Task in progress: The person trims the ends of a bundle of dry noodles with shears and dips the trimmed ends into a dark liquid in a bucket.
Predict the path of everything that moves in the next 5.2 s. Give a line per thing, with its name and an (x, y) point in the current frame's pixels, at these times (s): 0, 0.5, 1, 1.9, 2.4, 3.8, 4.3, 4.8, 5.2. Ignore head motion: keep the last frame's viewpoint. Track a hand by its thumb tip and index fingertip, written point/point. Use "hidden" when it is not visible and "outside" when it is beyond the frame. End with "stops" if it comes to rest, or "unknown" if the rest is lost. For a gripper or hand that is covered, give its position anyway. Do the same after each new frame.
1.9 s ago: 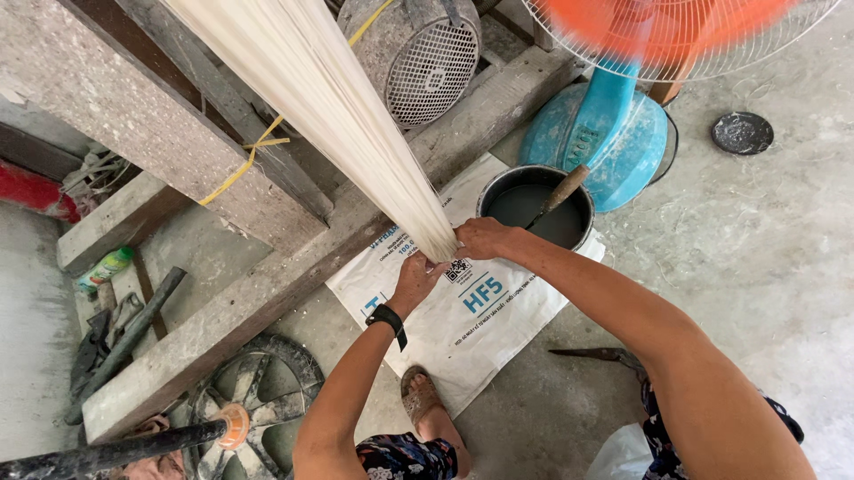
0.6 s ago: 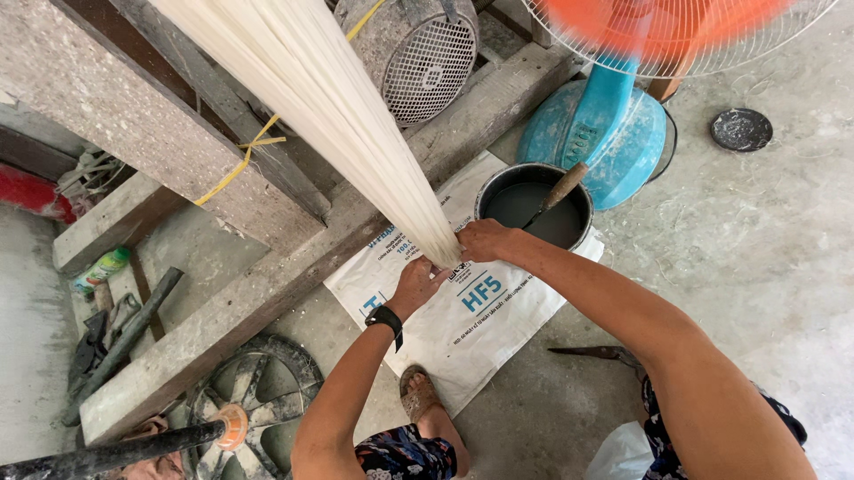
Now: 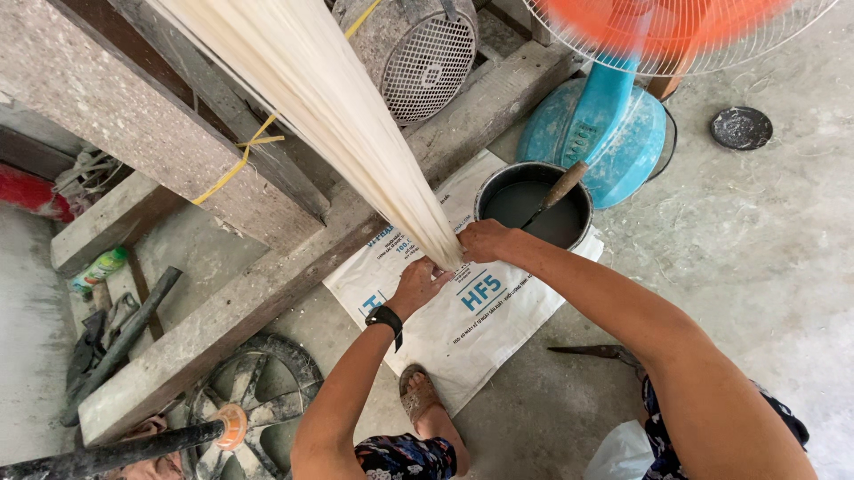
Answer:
long bundle of white noodles: (330, 113) (334, 116) (337, 119) (346, 130) (354, 138) stops
left hand: (458, 277)/(443, 273) (458, 280)/(444, 277) (459, 285)/(446, 282) (460, 287)/(448, 280) (464, 296)/(461, 272) (453, 325)/(463, 301) (451, 329)/(459, 307) (451, 332)/(459, 311) (449, 333)/(456, 314)
right hand: (447, 274)/(457, 252) (450, 272)/(459, 254) (458, 273)/(463, 256) (466, 265)/(469, 253) (471, 267)/(477, 258) (482, 272)/(481, 257) (488, 272)/(488, 261) (488, 271)/(490, 266) (487, 268)/(492, 267)

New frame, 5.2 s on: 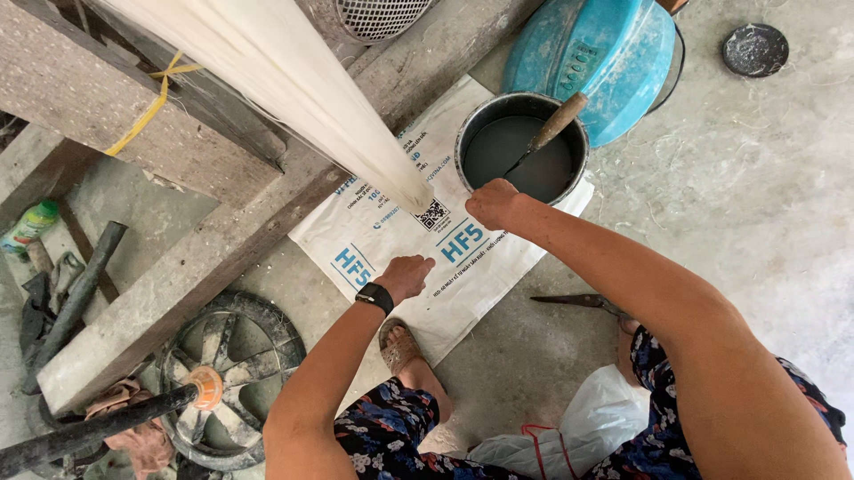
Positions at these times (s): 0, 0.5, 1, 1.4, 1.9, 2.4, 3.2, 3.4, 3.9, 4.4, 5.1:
dark metal shears: (590, 301) (590, 301) (590, 301) (590, 301) (590, 301) (590, 301) (590, 301) (590, 301) (595, 301) (602, 260) (549, 184)
long bundle of white noodles: (291, 87) (291, 87) (291, 87) (291, 87) (291, 87) (291, 87) (291, 87) (291, 87) (252, 55) (268, 74) (292, 104)
left hand: (427, 289)/(434, 268) (427, 290)/(434, 269) (428, 289)/(434, 269) (428, 288)/(436, 268) (429, 291)/(435, 272) (428, 291)/(436, 271) (222, 157)/(232, 161) (186, 115)/(202, 66) (215, 107)/(312, 65) (365, 142)/(345, 75) (363, 104)/(365, 87)
right hand: (468, 221)/(473, 218) (478, 221)/(479, 216) (470, 224)/(472, 217) (469, 222)/(474, 219) (472, 222)/(479, 223) (465, 219)/(472, 217) (517, 234)/(524, 224) (585, 240)/(567, 236) (612, 331)/(614, 299) (617, 283)/(624, 278) (574, 180)/(575, 188)

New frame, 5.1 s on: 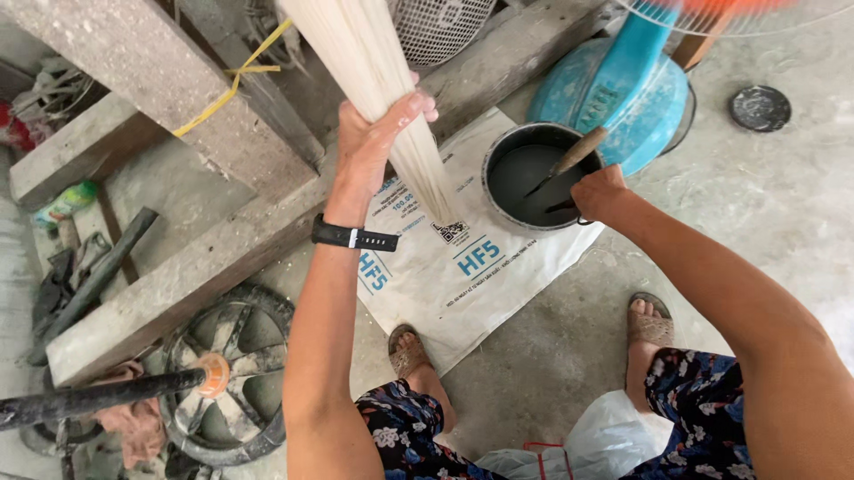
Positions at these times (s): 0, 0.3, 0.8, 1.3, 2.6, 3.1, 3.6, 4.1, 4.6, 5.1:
dark metal shears: (568, 205) (551, 218) (552, 220) (553, 221) (554, 220) (554, 220) (554, 219) (558, 213) (577, 188) (603, 141)
long bundle of white noodles: (380, 91) (378, 95) (392, 99) (401, 97) (409, 101) (416, 100) (414, 103) (401, 119) (401, 138) (403, 134)
left hand: (426, 105)/(426, 94) (422, 96)/(413, 74) (425, 95)/(422, 79) (429, 96)/(424, 78) (438, 96)/(433, 85) (447, 98)/(439, 84) (443, 107)/(437, 94) (433, 125)/(430, 110) (436, 120)/(435, 120) (436, 126)/(434, 120)
right hand: (589, 208)/(590, 216) (567, 228)/(568, 222) (571, 226)/(566, 222) (572, 228)/(562, 219) (572, 231)/(561, 219) (569, 231)/(559, 218) (573, 230)/(570, 229) (581, 223)/(597, 230) (604, 207)/(616, 221) (646, 184)/(619, 180)

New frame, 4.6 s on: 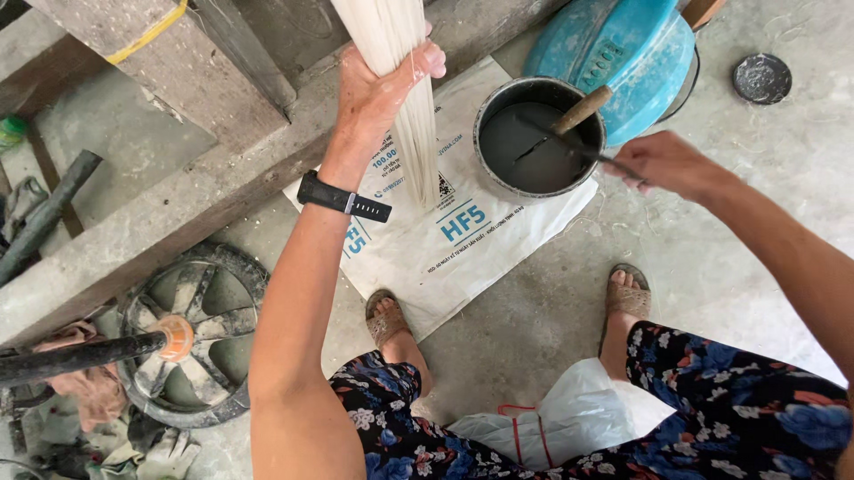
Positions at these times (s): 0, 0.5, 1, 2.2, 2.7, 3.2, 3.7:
dark metal shears: (584, 151) (635, 95) (664, 96) (451, 93) (466, 107) (518, 119) hidden
long bundle of white noodles: (398, 73) (399, 69) (400, 69) (371, 11) (404, 11) outside outside
short bundle of white noodles: hidden hidden hidden hidden hidden (444, 174) (404, 160)
left hand: (437, 57)/(434, 57) (436, 64)/(433, 57) (439, 74)/(434, 65) (452, 131)/(452, 110) (471, 139)/(466, 123) (493, 177)/(460, 144) (455, 180)/(446, 181)
right hand: (604, 173)/(614, 188) (664, 150)/(629, 144) (648, 154)/(654, 122) (486, 130)/(524, 76) (497, 155)/(532, 91) (540, 165)/(582, 144) (600, 321)/(611, 290)

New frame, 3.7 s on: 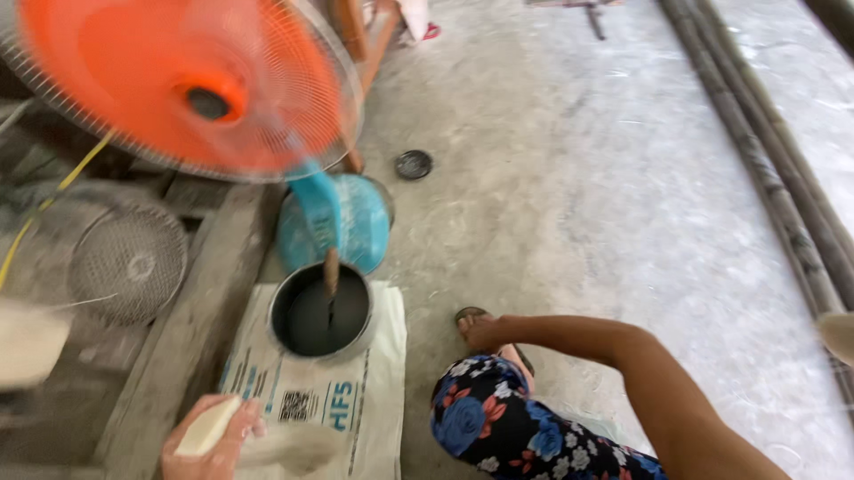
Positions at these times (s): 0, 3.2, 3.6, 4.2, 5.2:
long bundle of white noodles: (29, 343) (29, 343) (29, 343) (29, 343) outside
short bundle of white noodles: (213, 429) outside (819, 210) hidden hidden
right hand: (481, 363)/(466, 337) outside unknown

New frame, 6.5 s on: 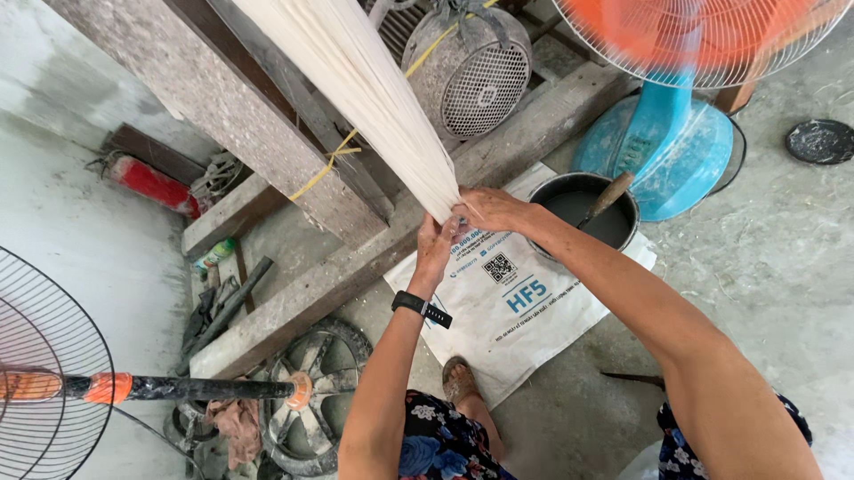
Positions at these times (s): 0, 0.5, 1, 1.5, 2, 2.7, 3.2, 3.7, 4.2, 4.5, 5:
long bundle of white noodles: (358, 93) (359, 103) (361, 109) (364, 113) (365, 118) (366, 122) (367, 126) (368, 128) (381, 130) (371, 131) (380, 140)
left hand: (460, 215)/(449, 199) (460, 220)/(452, 210) (462, 219)/(455, 209) (462, 221)/(455, 211) (464, 227)/(456, 214) (468, 229)/(460, 216) (470, 230)/(461, 218) (475, 232)/(464, 223) (476, 236)/(465, 225) stops
right hand: (439, 215)/(454, 212) (445, 214)/(459, 213) (445, 216)/(459, 212) (447, 217)/(460, 212) (448, 222)/(455, 206) (451, 223)/(458, 210) (450, 227)/(462, 213) (456, 229)/(462, 214) (456, 234)/(467, 218) stops

